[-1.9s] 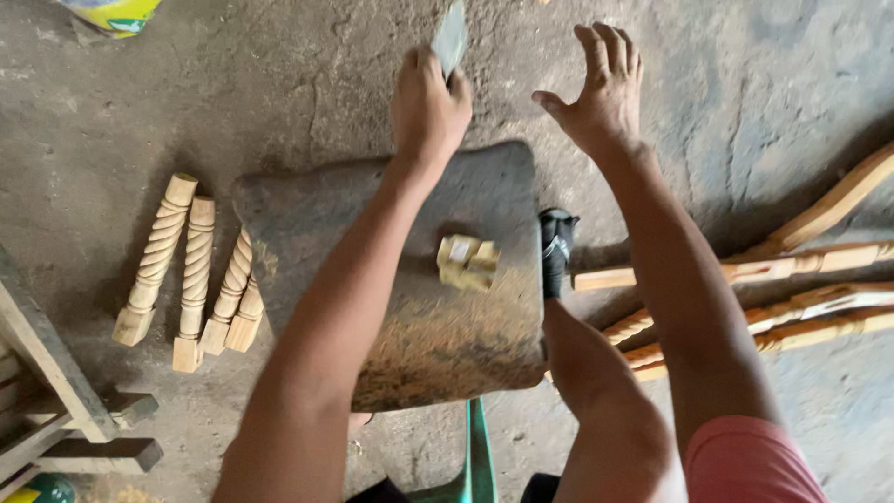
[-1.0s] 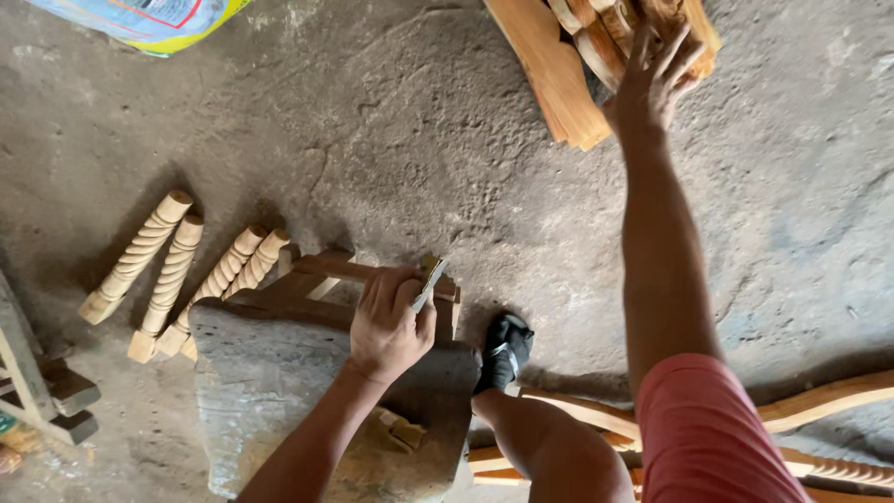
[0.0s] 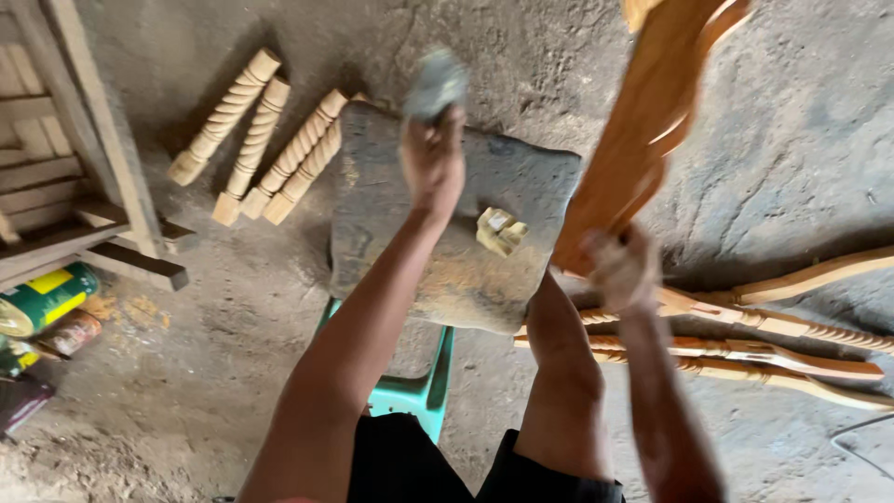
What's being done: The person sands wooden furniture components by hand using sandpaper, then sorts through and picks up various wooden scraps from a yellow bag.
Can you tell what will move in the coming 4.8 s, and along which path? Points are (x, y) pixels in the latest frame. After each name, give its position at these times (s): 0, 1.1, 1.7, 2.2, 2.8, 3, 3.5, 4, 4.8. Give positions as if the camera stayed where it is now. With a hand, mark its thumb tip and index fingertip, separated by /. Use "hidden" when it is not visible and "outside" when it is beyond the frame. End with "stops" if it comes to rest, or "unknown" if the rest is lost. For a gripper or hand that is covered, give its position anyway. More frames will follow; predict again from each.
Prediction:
grey flat scraper: (434, 87) (560, 105) (543, 111) (445, 140) (571, 136) (559, 112) (535, 149) (505, 92) (544, 220)
bunch of reddish scalloped wooden boards: (645, 126) (404, 199) stops
bunch of tan curved wooden boards: (636, 14) (636, 14) outside (597, 189) (471, 200) stops
bunch of golden and orange wooden boards: outside outside outside outside outside outside outside (680, 110) (495, 200)
left hand: (449, 112)/(441, 103) (547, 116)/(539, 104) (546, 128)/(538, 121) (461, 170)/(462, 152) (566, 162)/(563, 147) (556, 135)/(546, 125) (540, 165)/(527, 164) (516, 121)/(507, 111) (531, 239)/(533, 217)
right hand: (583, 234)/(593, 222) (627, 83)/(700, 40) (621, 68)/(652, 44) (536, 269)/(558, 260) (595, 199)/(668, 176) (697, 80)/(796, 40) outside (670, 205)/(661, 207) (562, 303)/(563, 268)

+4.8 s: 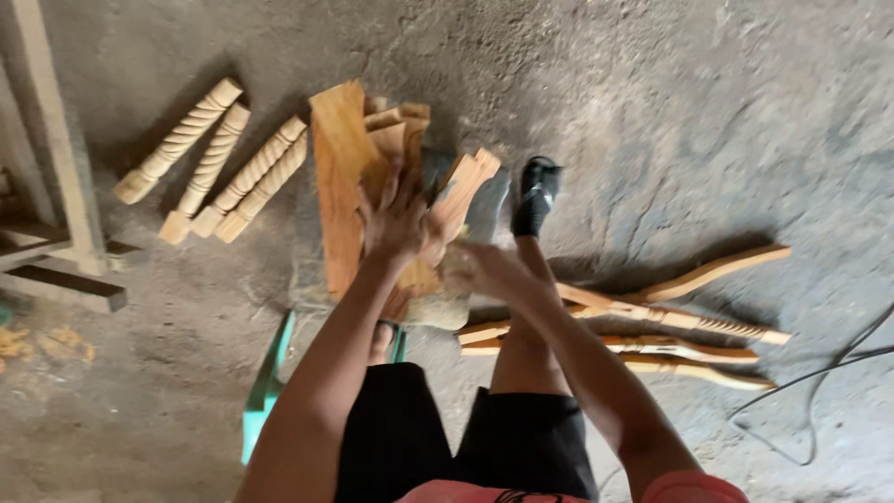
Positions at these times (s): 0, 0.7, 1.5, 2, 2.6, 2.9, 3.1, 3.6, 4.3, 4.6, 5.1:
grey flat scraper: (430, 193) (443, 99) (368, 170) (377, 154) (428, 174) (456, 185) (446, 175) (428, 223) (242, 486) outside outside
folded yellowish sandpaper: (402, 217) (402, 217) (402, 217) (402, 217) (402, 217) (402, 217) (402, 217) (527, 211) outside outside outside
bunch of golden and orange wooden boards: (377, 168) (472, 159) stops
wooden panel with carved scrollwork: hidden outside (533, 28) (530, 228) (531, 187) (564, 209) outside stops
left hand: (421, 210)/(421, 191) (439, 109)/(433, 100) (356, 183)/(351, 172) (380, 167)/(374, 155) (397, 103)/(391, 97) (447, 191)/(441, 185) (439, 189)/(433, 183) (416, 233)/(416, 228) (227, 482)/(223, 473) outside outside
right hand: (455, 265)/(455, 237) (550, 2)/outside (591, 187)/(607, 184) (547, 206)/(550, 202) (471, 231)/(490, 228) (469, 247)/(505, 254) (484, 228)/(503, 224) (512, 200)/(518, 191) outside outside outside

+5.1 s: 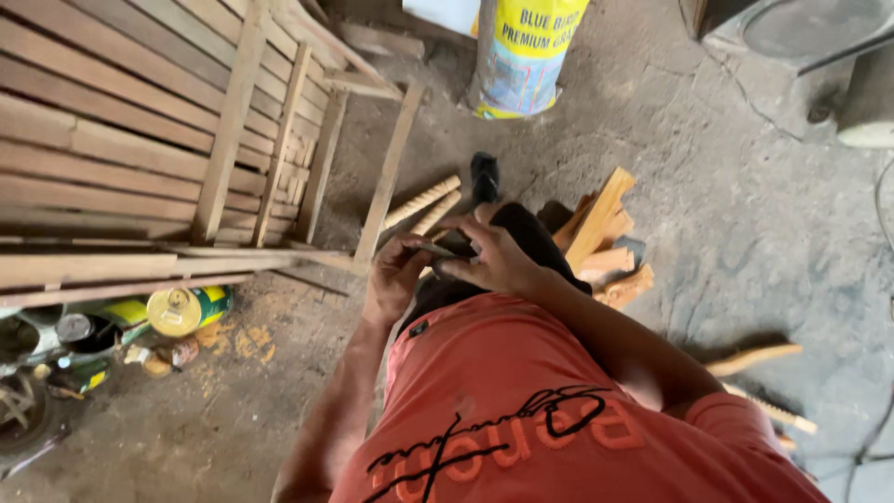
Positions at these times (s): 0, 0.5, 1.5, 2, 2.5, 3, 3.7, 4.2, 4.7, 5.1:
grey flat scraper: (430, 249) (482, 127) (461, 105) (430, 4) outside hidden hidden hidden hidden hidden
folded yellowish sandpaper: (450, 251) (496, 69) outside outside outside hidden hidden hidden hidden hidden
yellow sack of scraps: (525, 53) (525, 53) (525, 53) (525, 53) (525, 53) (525, 53) (521, 53) (533, 20) (533, 6) outside
left hand: (427, 254)/(428, 242) (469, 123)/(469, 124) (452, 94)/(448, 95) (425, 9)/(421, 9) outside outside outside (504, 18)/(509, 18) (496, 28)/(501, 22) (518, 9)/(513, 10)
right hand: (448, 261)/(446, 222) (489, 131)/(484, 120) (487, 39)/(485, 24) outside outside outside (554, 44)/(551, 47) outside (526, 9)/outside (531, 0)/(538, 5)

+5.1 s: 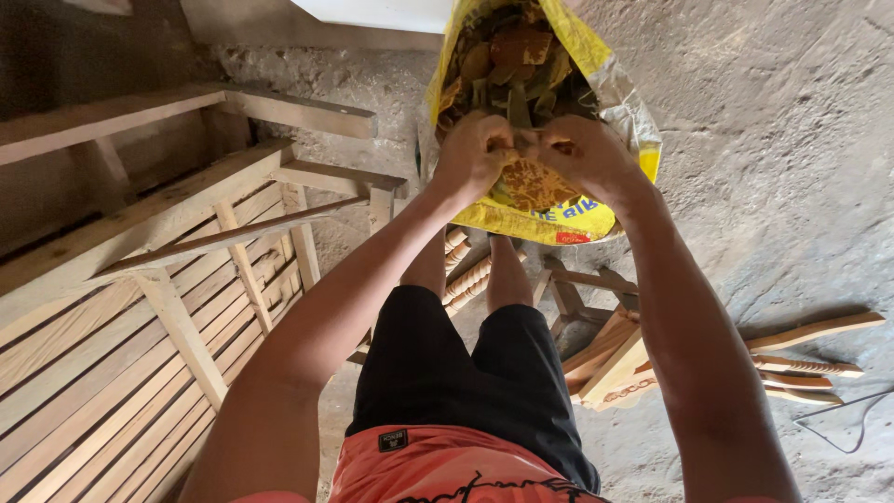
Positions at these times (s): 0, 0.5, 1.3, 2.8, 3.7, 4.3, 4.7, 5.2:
dark grey sandpaper piece: hidden hidden hidden hidden (526, 127) (501, 150) (494, 166) (490, 171)
left hand: (512, 151)/(505, 149) (485, 181)/(483, 180) (468, 171)/(462, 174) (487, 154)/(486, 135) (523, 135)/(511, 113) (482, 147)/(491, 125) (462, 159)/(475, 158) (486, 160)/(487, 143)
right hand: (533, 155)/(546, 146) (571, 163)/(576, 162) (523, 115)/(539, 113) (540, 77)/(530, 58) (558, 141)/(553, 133) (552, 132)/(551, 127) (552, 135)/(559, 108) (500, 173)/(500, 174)

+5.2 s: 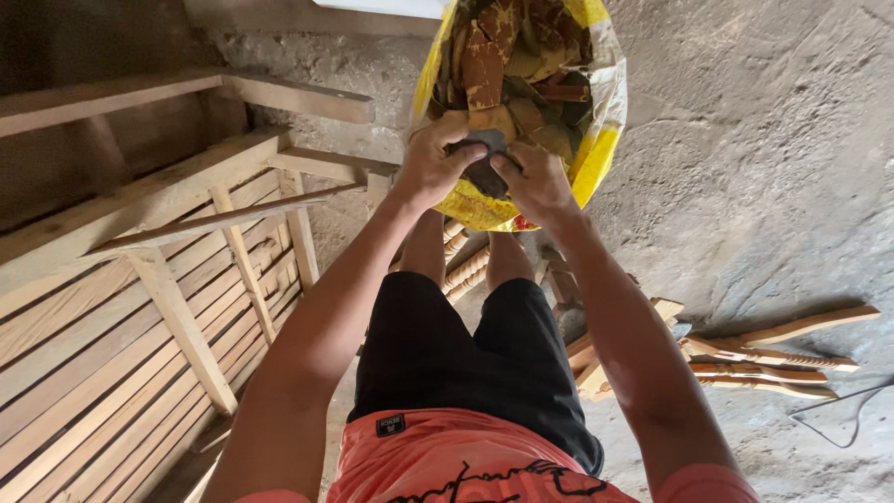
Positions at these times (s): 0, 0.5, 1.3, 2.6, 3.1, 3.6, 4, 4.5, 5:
dark grey sandpaper piece: (485, 159) (481, 160) (461, 149) (475, 145) (514, 153) (598, 133) (784, 207) hidden outside
left hand: (481, 148)/(482, 131) (493, 168)/(476, 121) (450, 137)/(452, 120) (491, 163)/(481, 163) (510, 162)/(488, 166) (557, 178)/(558, 145) (742, 213)/(850, 142) unknown
right hand: (495, 162)/(495, 163) (544, 35)/(556, 26) (541, 149)/(532, 128) (523, 143)/(523, 144) (542, 178)/(543, 169) (608, 214)/(620, 198) (756, 242)/(785, 218) outside outside

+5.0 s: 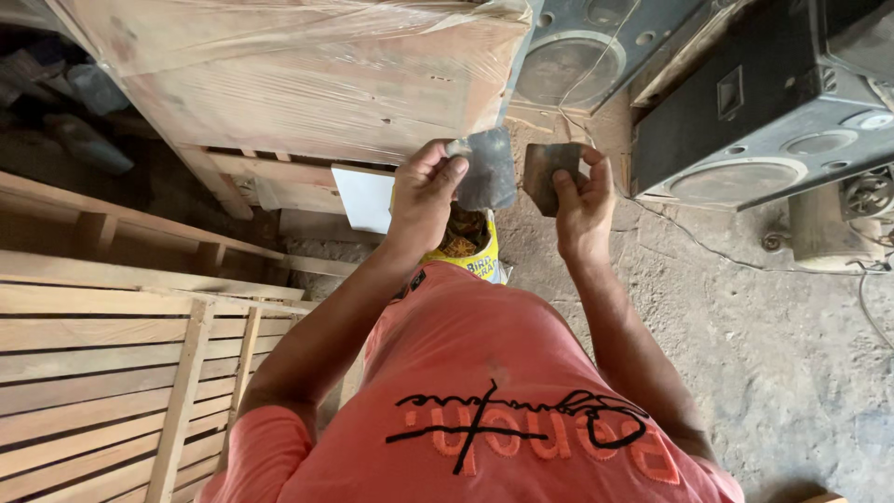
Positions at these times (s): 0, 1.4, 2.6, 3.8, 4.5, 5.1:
yellow sack of scraps: (465, 245) (429, 210) (429, 219) (426, 223) (440, 233) (440, 230)
left hand: (465, 165)/(471, 160) (384, 224)/(375, 226) (379, 242)/(378, 246) (383, 246)/(378, 245) (387, 252)/(381, 254) (395, 254)/(389, 253)
right hand: (563, 170)/(571, 152) (415, 234)/(410, 220) (403, 251)/(414, 244) (420, 250)/(416, 235) (460, 274)/(459, 272) (458, 301)/(455, 270)

